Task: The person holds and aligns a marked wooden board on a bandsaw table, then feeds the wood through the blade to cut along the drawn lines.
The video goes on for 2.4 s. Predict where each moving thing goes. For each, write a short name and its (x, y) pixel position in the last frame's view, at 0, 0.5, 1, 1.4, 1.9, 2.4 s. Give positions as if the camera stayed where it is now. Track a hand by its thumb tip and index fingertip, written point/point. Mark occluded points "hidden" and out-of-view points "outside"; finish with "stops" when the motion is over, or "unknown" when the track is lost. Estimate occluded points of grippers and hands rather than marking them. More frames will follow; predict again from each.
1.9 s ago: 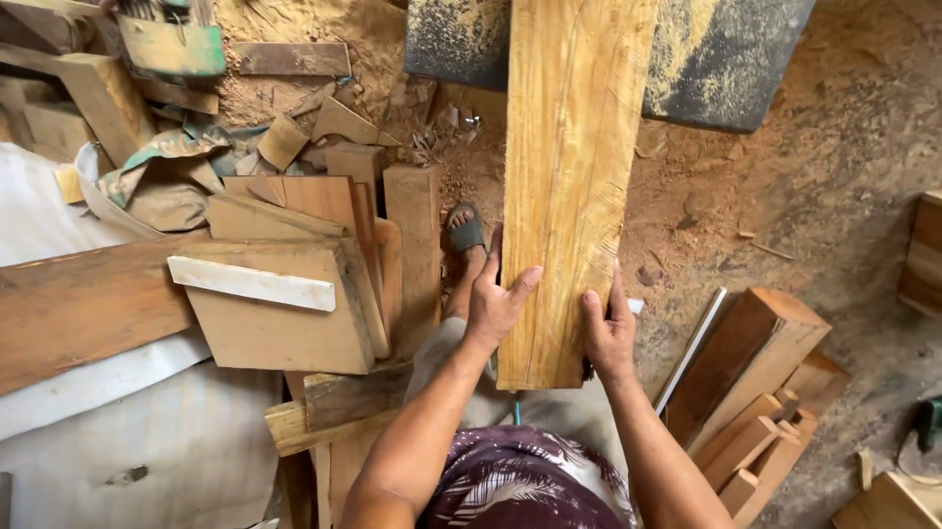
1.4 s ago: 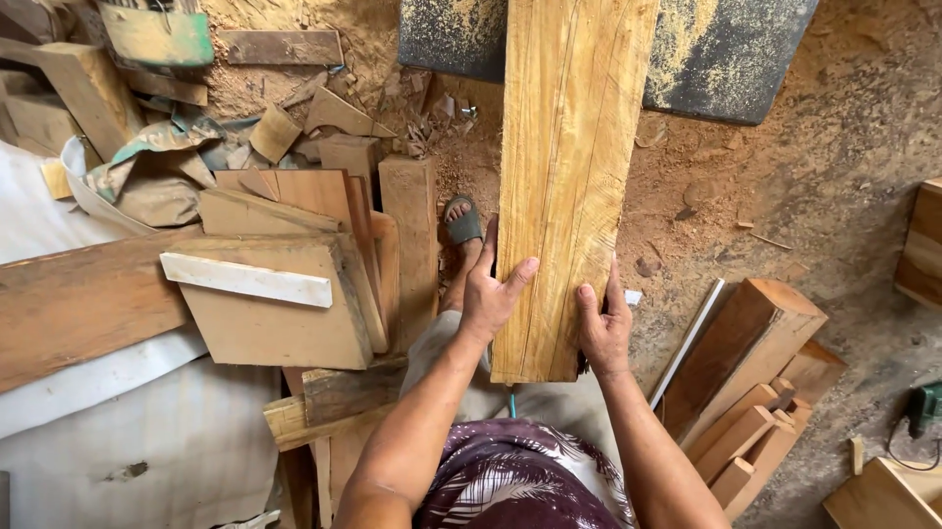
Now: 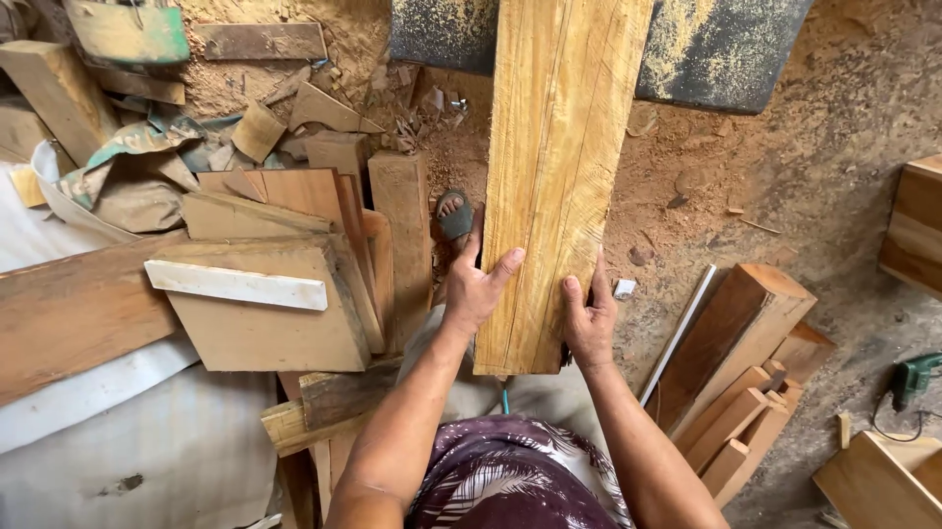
long yellow wooden board with drawn lines: (558, 159) (552, 172) (554, 171) (560, 170) (574, 169) (581, 167)
left hand: (521, 251)/(480, 206) (517, 244)/(481, 198) (520, 241)/(482, 197) (530, 240)/(494, 198) (548, 236)/(508, 193) (556, 230)/(514, 190)
right hand: (569, 279)/(596, 246) (566, 274)/(596, 241) (571, 271)/(600, 238) (582, 268)/(611, 234) (599, 261)/(626, 225) (609, 255)/(636, 221)

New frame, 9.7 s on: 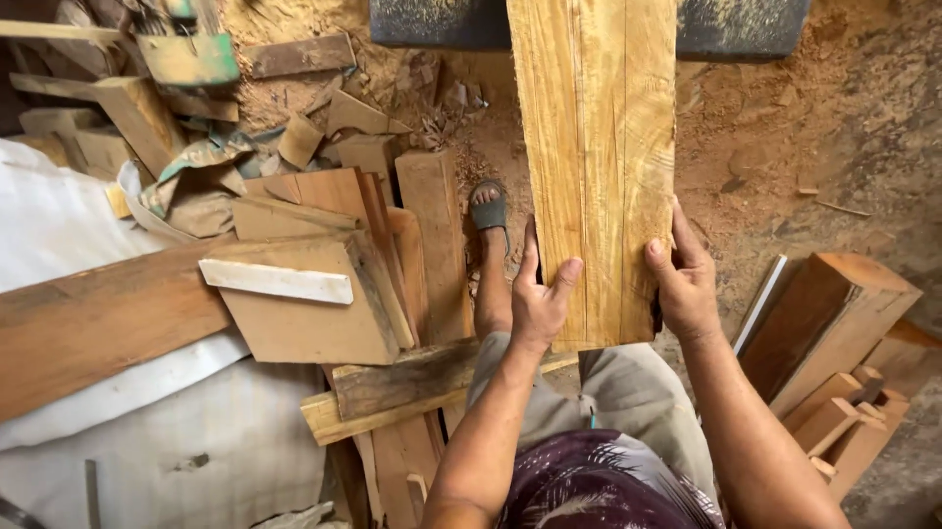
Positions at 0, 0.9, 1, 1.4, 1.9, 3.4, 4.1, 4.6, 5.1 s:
long yellow wooden board with drawn lines: (598, 150) (606, 153) (607, 155) (600, 159) (580, 156) (554, 147) (543, 154) (541, 151) (539, 146)
left hand: (577, 258)/(534, 214) (591, 254)/(545, 211) (590, 254)/(543, 210) (579, 246)/(534, 203) (556, 240)/(513, 196) (510, 248)/(478, 199) (502, 256)/(467, 206) (501, 247)/(465, 199) (497, 243)/(463, 194)
right hand: (651, 242)/(667, 195) (666, 235)/(682, 192) (664, 236)/(680, 192) (654, 233)/(672, 190) (629, 234)/(650, 193) (586, 231)/(612, 189) (571, 240)/(597, 205) (569, 232)/(595, 197) (565, 228)/(593, 193)

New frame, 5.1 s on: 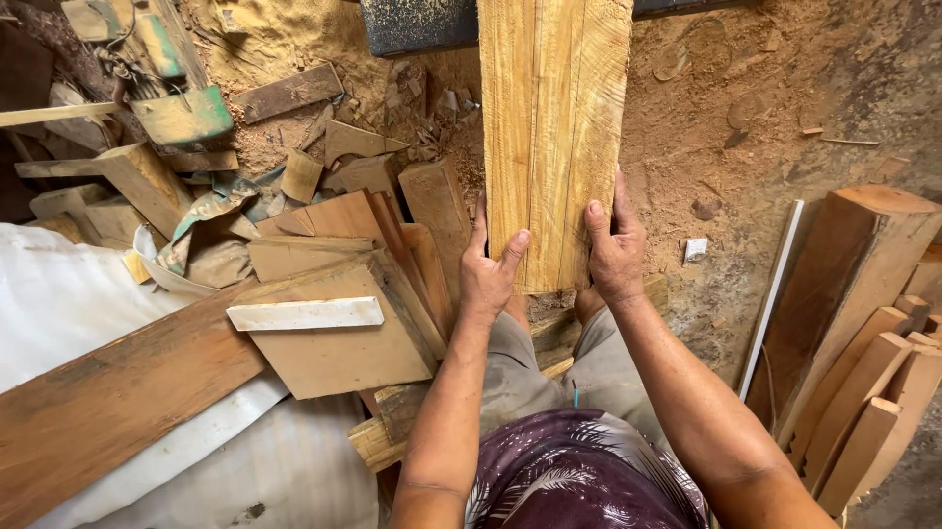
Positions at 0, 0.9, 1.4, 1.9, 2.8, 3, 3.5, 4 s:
long yellow wooden board with drawn lines: (552, 129) (550, 107) (550, 103) (550, 102) (547, 96) (547, 94) (550, 88) (551, 85)
left hand: (527, 232)/(483, 191) (521, 219)/(477, 180) (519, 212)/(476, 171) (518, 205)/(475, 166) (518, 191)/(473, 152) (518, 187)/(473, 147) (520, 179)/(474, 140) (516, 176)/(474, 135)
right hand: (592, 205)/(612, 167) (587, 193)/(611, 153) (586, 185)/(610, 146) (584, 179)/(611, 137) (584, 163)/(612, 122) (586, 159)/(612, 118) (587, 150)/(615, 108) (588, 146)/(615, 103)

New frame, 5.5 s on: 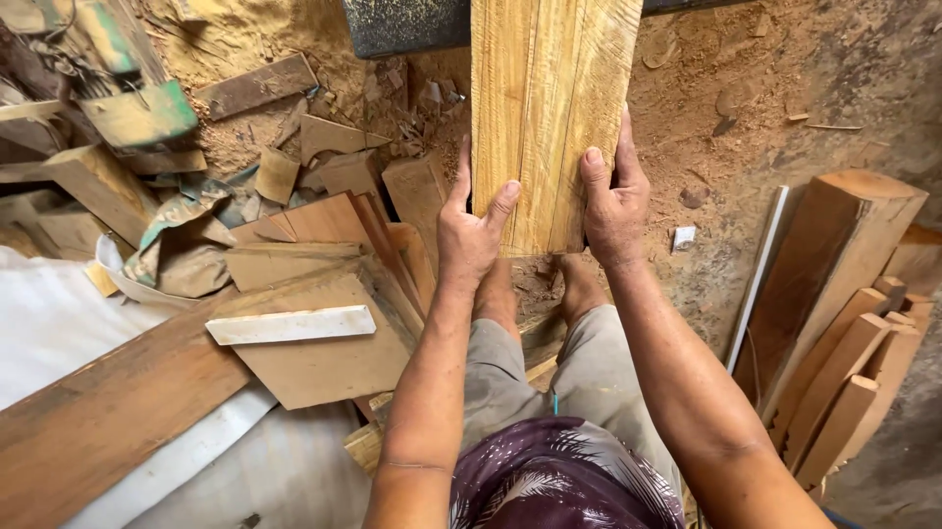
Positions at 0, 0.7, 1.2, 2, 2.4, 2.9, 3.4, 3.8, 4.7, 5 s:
long yellow wooden board with drawn lines: (548, 113) (552, 99) (552, 91) (551, 81) (547, 90) (544, 82) (547, 38) (547, 32) outside outside
left hand: (519, 185)/(467, 137) (520, 172)/(467, 125) (507, 193)/(466, 148) (506, 175)/(464, 131) (497, 191)/(458, 149) (497, 172)/(457, 128) (494, 174)/(455, 131) (498, 165)/(457, 123) (497, 156)/(457, 112) (500, 145)/(459, 101)
right hand: (590, 152)/(622, 107) (593, 140)/(622, 94) (591, 146)/(622, 99) (591, 128)/(623, 81) (584, 152)/(615, 105) (583, 126)/(618, 79) (578, 130)/(613, 81) (582, 122)/(617, 73) (590, 89)/(628, 11) (594, 78)/outside

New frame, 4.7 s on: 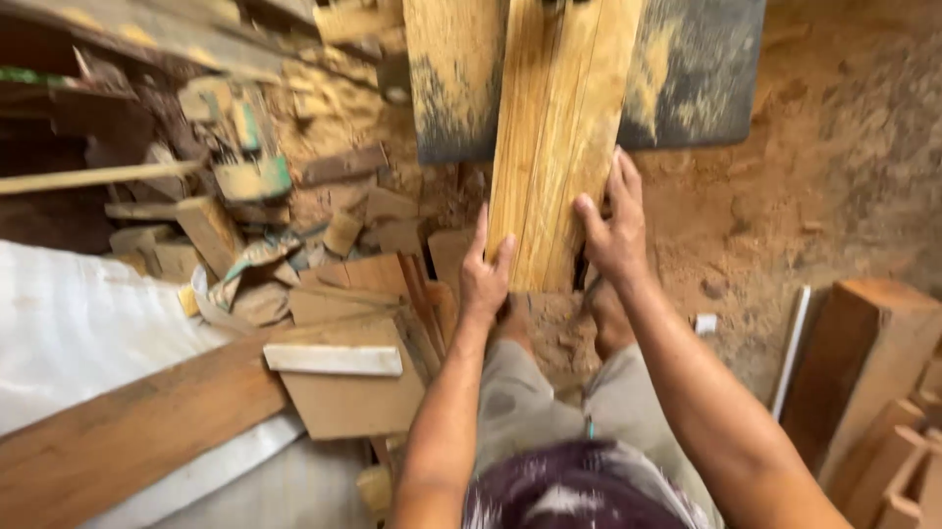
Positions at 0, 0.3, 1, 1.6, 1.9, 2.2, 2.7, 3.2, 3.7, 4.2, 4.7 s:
long yellow wooden board with drawn lines: (558, 140) (557, 130) (562, 134) (564, 132) (564, 132) (565, 129) (564, 121) (563, 119) stops
left hand: (511, 241)/(485, 207) (514, 234)/(487, 200) (522, 238)/(490, 206) (526, 231)/(495, 197) (526, 226)/(496, 192) (528, 221)/(496, 188) (529, 214)/(496, 180) (525, 218)/(494, 184) (527, 208)/(496, 174) (522, 214)/(493, 177) (524, 205)/(491, 169)
right hand: (580, 202)/(607, 154) (582, 194)/(610, 143) (589, 194)/(615, 144) (591, 185)/(620, 135) (591, 180)/(623, 131) (594, 178)/(624, 127) (594, 168)/(629, 119) (592, 173)/(626, 125) (595, 159)/(632, 111) (596, 169)/(627, 118) (594, 158)/(628, 112)

